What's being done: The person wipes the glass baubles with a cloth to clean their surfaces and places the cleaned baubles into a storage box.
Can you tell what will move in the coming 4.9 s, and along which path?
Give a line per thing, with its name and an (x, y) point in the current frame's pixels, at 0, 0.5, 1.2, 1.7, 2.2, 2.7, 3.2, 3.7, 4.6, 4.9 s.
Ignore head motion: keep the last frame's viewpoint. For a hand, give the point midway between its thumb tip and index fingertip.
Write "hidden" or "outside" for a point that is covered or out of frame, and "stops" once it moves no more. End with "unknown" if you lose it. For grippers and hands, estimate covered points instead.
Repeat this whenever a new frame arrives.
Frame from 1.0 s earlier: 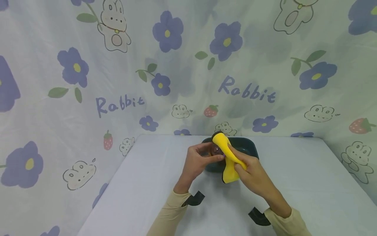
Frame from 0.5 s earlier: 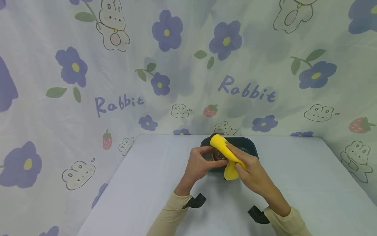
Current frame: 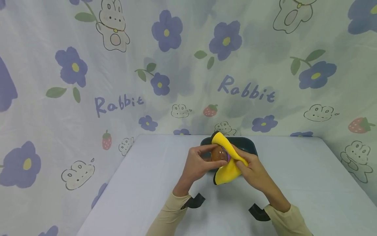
clear glass bauble with purple rim: (220, 155) (214, 148) (213, 149) (214, 154) (221, 157) (220, 155) (215, 148) (213, 149) (220, 156) (218, 152)
left hand: (217, 155) (211, 146) (209, 147) (217, 158) (221, 159) (217, 155) (211, 148) (211, 148) (219, 157) (215, 151)

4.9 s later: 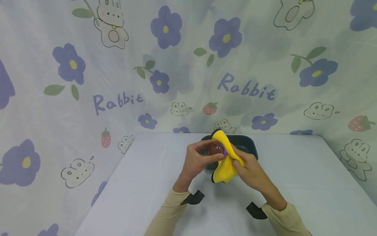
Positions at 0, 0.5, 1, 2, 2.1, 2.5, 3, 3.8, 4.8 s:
left hand: (215, 150) (208, 143) (212, 150) (217, 153) (216, 151) (212, 147) (209, 144) (220, 158) (217, 151)

